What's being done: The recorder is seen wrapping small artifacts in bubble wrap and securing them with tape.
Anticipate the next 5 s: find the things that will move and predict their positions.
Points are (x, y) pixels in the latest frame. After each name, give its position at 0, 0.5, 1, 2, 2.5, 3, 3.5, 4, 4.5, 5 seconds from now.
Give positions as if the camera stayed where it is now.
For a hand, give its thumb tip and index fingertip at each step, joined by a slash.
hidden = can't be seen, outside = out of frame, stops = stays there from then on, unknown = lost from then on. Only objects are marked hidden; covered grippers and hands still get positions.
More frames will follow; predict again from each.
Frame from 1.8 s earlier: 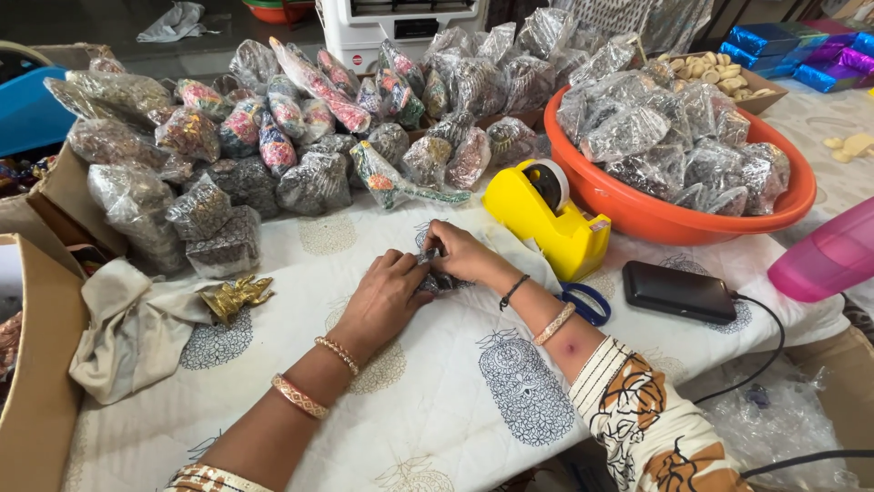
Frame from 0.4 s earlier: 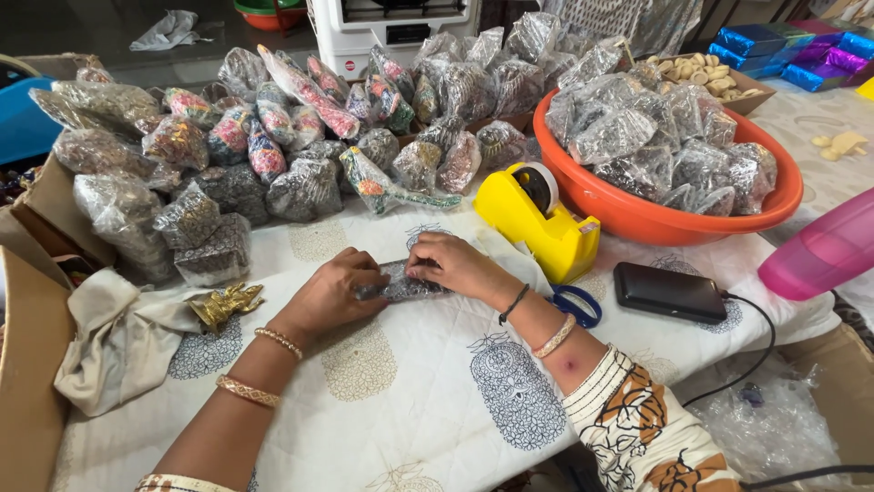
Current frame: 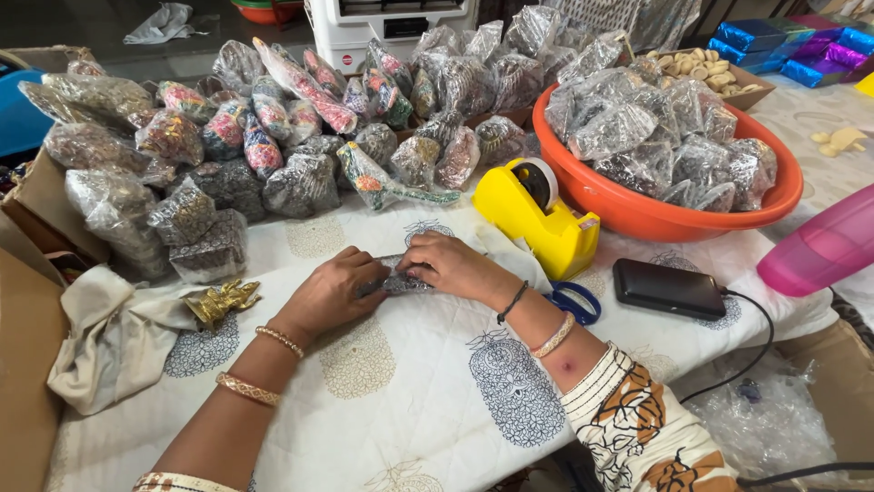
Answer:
piece of clear tape: hidden hidden hidden (574, 206) (592, 225) (585, 230) (590, 231) (491, 248) (402, 261) (403, 259)
right hand: (409, 275)/(404, 271) (408, 281)/(407, 271) (478, 233)/(479, 221) (581, 206)/(588, 205) (595, 222)/(604, 218) (595, 236)/(595, 237) (592, 242)/(592, 244) (501, 253)/(508, 256) (401, 261)/(409, 255) (400, 269)/(406, 252)

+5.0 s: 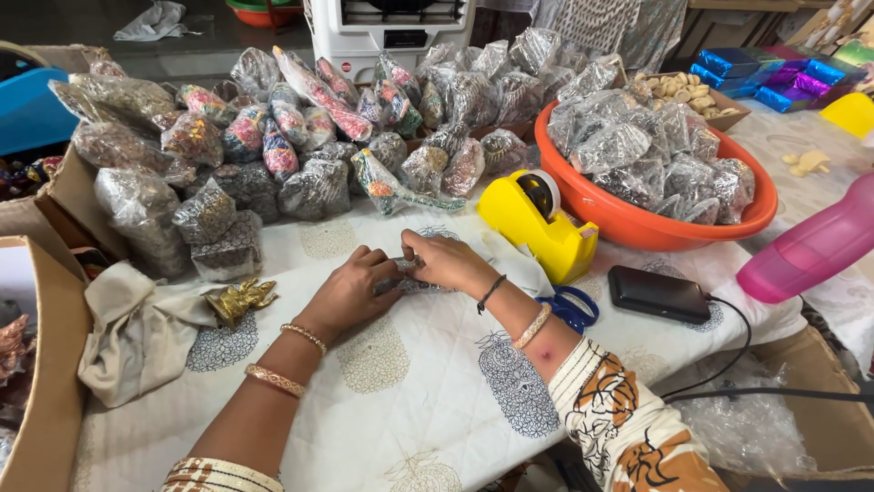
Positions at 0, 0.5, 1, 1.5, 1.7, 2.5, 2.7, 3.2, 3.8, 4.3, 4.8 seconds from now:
bubble-wrapped figurine with copper base: (407, 276) (418, 275) (416, 273) (418, 274) (419, 272) (407, 268) (407, 248) (388, 227) (395, 235) (393, 240) (412, 242)
left hand: (398, 294)/(399, 277) (398, 294)/(396, 277) (398, 293)/(397, 276) (398, 293)/(404, 267) (399, 292)/(406, 268) (400, 283)/(401, 254) (393, 264)/(382, 233) (388, 254)/(383, 235) (386, 256)/(385, 245) (381, 249)/(384, 248) (389, 258)/(389, 247)
right hand: (408, 270)/(414, 254) (415, 275)/(422, 257) (422, 272)/(425, 257) (414, 266)/(421, 249) (422, 252)/(424, 247) (424, 278)/(421, 252) (423, 257)/(417, 241) (406, 234)/(395, 226) (403, 253)/(396, 243) (406, 242)/(397, 222) (418, 222)/(411, 214)

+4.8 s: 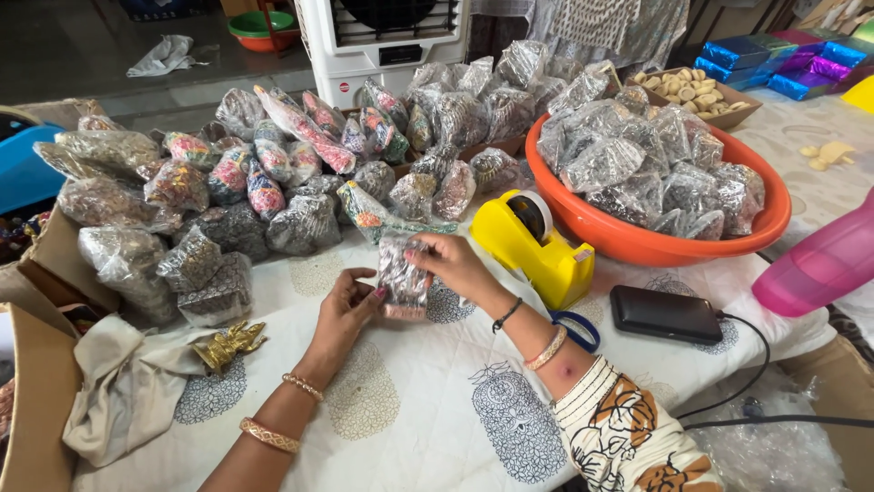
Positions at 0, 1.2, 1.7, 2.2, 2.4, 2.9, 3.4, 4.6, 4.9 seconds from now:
bubble-wrapped figurine with copper base: (403, 277) (579, 97) (673, 130) (689, 165) (686, 180) (708, 184) (708, 148) (680, 173) (680, 173)
left hand: (380, 296)/(380, 283) (387, 301)/(381, 286) (386, 303)/(381, 288) (387, 305)/(384, 293) (388, 305)/(385, 294) (388, 307)/(387, 298) (388, 309)/(388, 301) stops
right hand: (407, 258)/(401, 248) (607, 82)/(619, 63) (698, 97)/(695, 81) (712, 130)/(707, 118) (708, 148)/(699, 136) (732, 139)/(724, 123) (732, 115)/(731, 100) (681, 258)/(629, 254) (479, 317)/(495, 309)

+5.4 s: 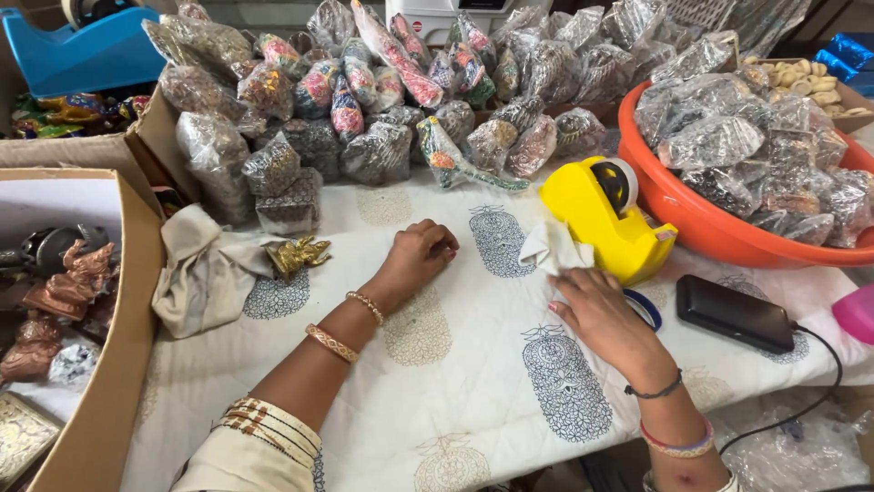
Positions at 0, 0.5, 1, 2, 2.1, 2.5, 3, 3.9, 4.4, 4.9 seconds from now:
clear bubble wrap sheet: hidden hidden hidden hidden hidden (763, 427) (772, 430) (771, 402) (743, 357) (746, 346)
left hand: (450, 258)/(453, 251) (452, 259)/(455, 252) (442, 255)/(443, 247) (440, 259)/(442, 250) (439, 258)/(441, 249) (440, 258)/(443, 249) (483, 271)/(488, 264) (751, 386)/(751, 370) (731, 325)/(723, 318) (721, 309)/(718, 298)
right hand: (552, 310)/(549, 277) outside (774, 471)/(778, 446) (746, 408)/(755, 402) (708, 418)/(722, 417) (809, 427)/(807, 409) (848, 446)/(828, 417) (843, 408)/(802, 398) (828, 400)/(809, 405) (729, 458)/(734, 433)

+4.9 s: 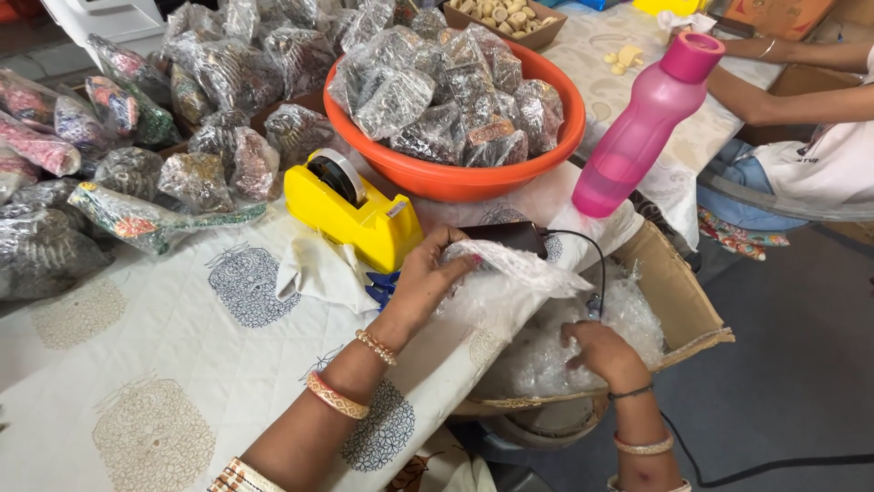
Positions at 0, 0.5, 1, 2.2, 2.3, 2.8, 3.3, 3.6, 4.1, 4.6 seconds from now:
clear bubble wrap sheet: (508, 283) (505, 287) (500, 280) (353, 283) (318, 264) (241, 253) (234, 274) (219, 284) (197, 286) (228, 311)
left hand: (476, 260)/(472, 249) (476, 259)/(476, 256) (475, 264)/(468, 252) (310, 282)/(292, 266) (270, 273)/(247, 259) (135, 248)/(83, 229) (151, 245)/(139, 236) (139, 239)/(132, 238) (99, 241)/(94, 237) (210, 261)/(171, 220)
right hand: (566, 364)/(562, 339) (516, 377)/(514, 361) (520, 381)/(519, 374) (412, 223)/(409, 209) (368, 202)/(363, 188) (302, 172)/(301, 169) (263, 241)/(256, 223) (262, 270)/(254, 262) (263, 281)/(271, 270) (249, 263)/(244, 250)

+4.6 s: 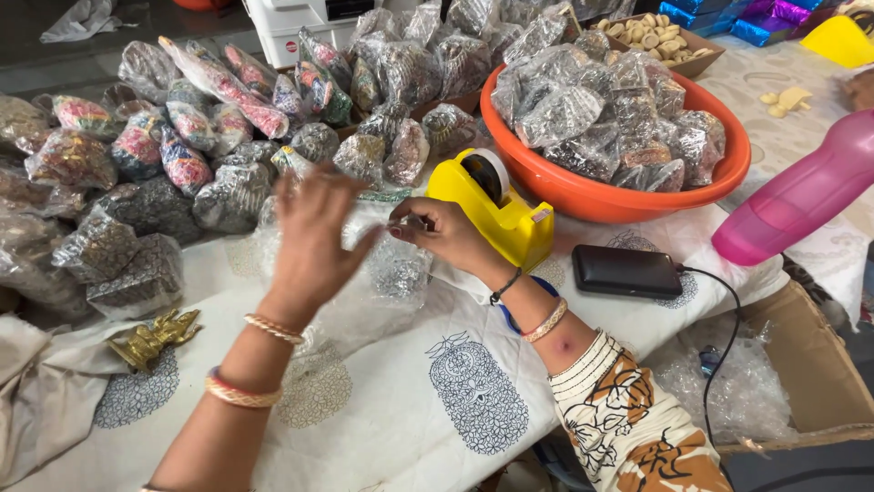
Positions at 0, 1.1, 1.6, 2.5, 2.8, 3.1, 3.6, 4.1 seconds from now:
clear bubble wrap sheet: (371, 273) (368, 275) (369, 277) (359, 262) (338, 244) stops
left hand: (375, 226)/(358, 185) (380, 232)/(363, 204) (350, 204)/(345, 209) (310, 194)/(313, 200) (261, 175)/(264, 187) stops
right hand: (396, 235)/(393, 223) (393, 227)/(392, 206) (389, 230)/(390, 211) (408, 207)/(407, 203) (457, 175)/(454, 172) (546, 191)/(547, 186) (641, 376)/(643, 366) (612, 422)/(616, 416)

